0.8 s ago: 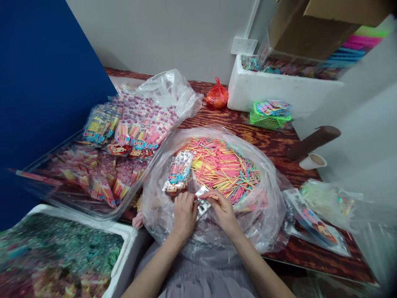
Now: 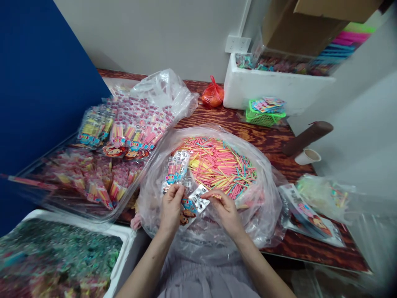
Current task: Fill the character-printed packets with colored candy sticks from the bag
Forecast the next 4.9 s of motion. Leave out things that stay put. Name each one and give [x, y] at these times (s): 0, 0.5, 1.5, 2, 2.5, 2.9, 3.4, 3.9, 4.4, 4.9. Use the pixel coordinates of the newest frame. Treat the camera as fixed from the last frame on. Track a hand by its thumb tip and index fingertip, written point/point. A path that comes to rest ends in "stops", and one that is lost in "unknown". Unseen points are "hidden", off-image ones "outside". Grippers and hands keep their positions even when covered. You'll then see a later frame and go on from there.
character-printed foil packet: [192, 207] [197, 204] [196, 203] [189, 205] [183, 194] [176, 172] [178, 171] [176, 171] stops
bunch of colored candy sticks: [215, 197] [222, 172] [203, 191] hidden hidden hidden hidden hidden hidden hidden
left hand: [184, 186]/[183, 192] [199, 194]/[201, 199] [197, 190]/[201, 187] [199, 199]/[201, 193] [190, 183]/[189, 189] [174, 166]/[166, 155] [178, 176]/[173, 164] [188, 184]/[189, 172] [190, 185]/[191, 174] [206, 188]/[214, 177]
right hand: [211, 198]/[204, 199] [225, 168]/[223, 168] [210, 187]/[206, 182] [204, 186]/[195, 185] [219, 176]/[214, 173] [226, 172]/[225, 171] [230, 164]/[227, 167] [230, 164]/[229, 167] [234, 164]/[231, 168] [197, 205]/[199, 204]

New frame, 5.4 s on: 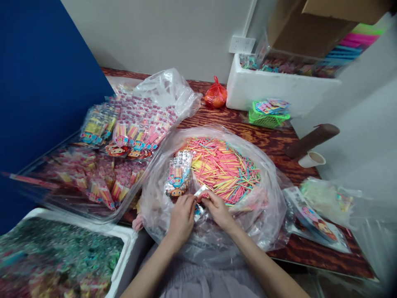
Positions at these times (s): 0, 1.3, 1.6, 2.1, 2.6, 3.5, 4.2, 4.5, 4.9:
character-printed foil packet: [198, 207] [198, 207] [201, 208] [190, 207] [194, 208] [195, 209] [198, 207] [197, 208] [189, 208]
bunch of colored candy sticks: [206, 197] [237, 183] [221, 198] [218, 200] [215, 202] [215, 202] [214, 181] [202, 190] hidden
left hand: [195, 202]/[199, 199] [190, 199]/[195, 193] [196, 205]/[202, 203] [208, 216]/[218, 216] [185, 196]/[187, 197] [184, 193]/[186, 192] [197, 198]/[198, 198] [194, 197]/[195, 195] [191, 193]/[189, 187]
right hand: [201, 199]/[198, 202] [236, 183]/[233, 186] [216, 200]/[210, 198] [210, 204]/[203, 200] [211, 203]/[206, 207] [212, 204]/[207, 207] [210, 180]/[207, 182] [207, 183]/[206, 172] [196, 189]/[191, 184]

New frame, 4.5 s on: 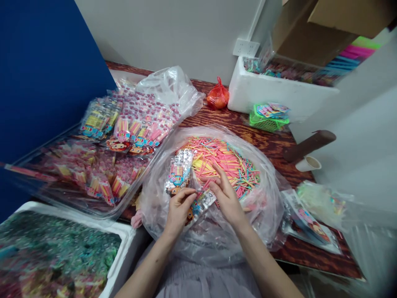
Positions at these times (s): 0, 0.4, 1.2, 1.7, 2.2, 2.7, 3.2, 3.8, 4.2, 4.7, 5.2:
character-printed foil packet: [198, 206] [190, 206] [177, 173] [181, 172] [176, 177] stops
bunch of colored candy sticks: hidden hidden hidden hidden hidden [216, 194] [221, 197] [224, 191] [225, 186] [229, 189] [227, 191]
left hand: [195, 195]/[197, 194] [192, 191]/[191, 185] [175, 171]/[171, 162] [189, 177]/[186, 164] [218, 197]/[223, 181] [202, 204]/[201, 191] [196, 197]/[198, 200] [192, 193]/[195, 193] [193, 192]/[196, 194] [194, 194]/[197, 195] [194, 196]/[197, 197]
right hand: [210, 182]/[209, 170] [199, 188]/[194, 182] [232, 167]/[228, 167] [232, 166]/[230, 168] [210, 193]/[204, 189] [211, 195]/[207, 197] [217, 197]/[210, 197] [221, 190]/[215, 190] [220, 185]/[214, 185] [224, 188]/[219, 187] [223, 190]/[219, 189]

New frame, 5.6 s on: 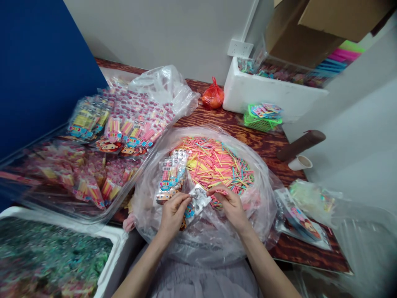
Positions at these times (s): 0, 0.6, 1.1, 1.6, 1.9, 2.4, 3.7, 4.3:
character-printed foil packet: [194, 205] [195, 204] [198, 204] [198, 205] [194, 207] [195, 206] [166, 179] [169, 177]
bunch of colored candy sticks: [219, 193] [219, 192] [222, 193] [223, 178] [213, 186] [206, 181] hidden hidden
left hand: [189, 199]/[192, 201] [192, 200]/[195, 203] [194, 200]/[197, 204] [198, 201]/[200, 204] [195, 201]/[198, 204] [191, 198]/[197, 196] [163, 169]/[156, 162] [166, 177]/[157, 165]
right hand: [216, 193]/[210, 193] [214, 191]/[206, 189] [218, 194]/[209, 192] [219, 178]/[215, 178] [210, 183]/[205, 186] [200, 179]/[195, 183] [226, 185]/[220, 183] [227, 175]/[222, 174]

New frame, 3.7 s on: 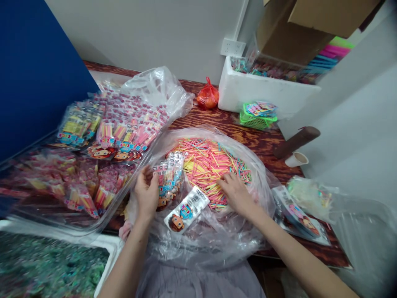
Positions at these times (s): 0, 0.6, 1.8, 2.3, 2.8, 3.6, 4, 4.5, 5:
character-printed foil packet: [187, 210] [187, 210] [187, 210] [196, 210] [194, 210] [194, 209] [192, 210] stops
bunch of colored candy sticks: hidden hidden hidden [200, 197] [207, 197] [216, 200] stops
left hand: [157, 173]/[151, 167] [161, 181]/[152, 169] [215, 169]/[210, 154] [190, 202]/[195, 195] [188, 203]/[190, 206] [182, 194]/[183, 191] [181, 193]/[184, 192] [181, 190]/[182, 189] [182, 191]/[183, 189]
right hand: [223, 186]/[217, 184] [224, 176]/[219, 175] [221, 171]/[219, 176] [197, 198]/[195, 199] [203, 199]/[198, 203] [211, 201]/[204, 202] stops

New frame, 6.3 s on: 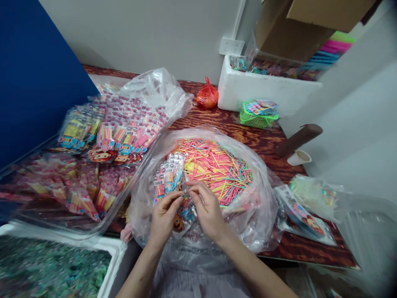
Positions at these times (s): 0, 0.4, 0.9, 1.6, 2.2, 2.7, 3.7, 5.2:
character-printed foil packet: [184, 213] [166, 209] [163, 184] [166, 184] [164, 192] stops
bunch of colored candy sticks: hidden hidden hidden [225, 177] [204, 196] [211, 198] [212, 198] [225, 153]
left hand: [182, 199]/[184, 194] [169, 194]/[168, 191] [161, 179]/[147, 167] [185, 191]/[184, 178] [194, 206]/[196, 192] [192, 205]/[193, 202] [170, 191]/[173, 201] [181, 202]/[186, 202]
right hand: [193, 192]/[187, 193] [207, 190]/[202, 190] [218, 186]/[217, 186] [220, 179]/[220, 178] [202, 198]/[198, 200] [205, 199]/[202, 201] [207, 201]/[202, 202] [217, 155]/[215, 156]

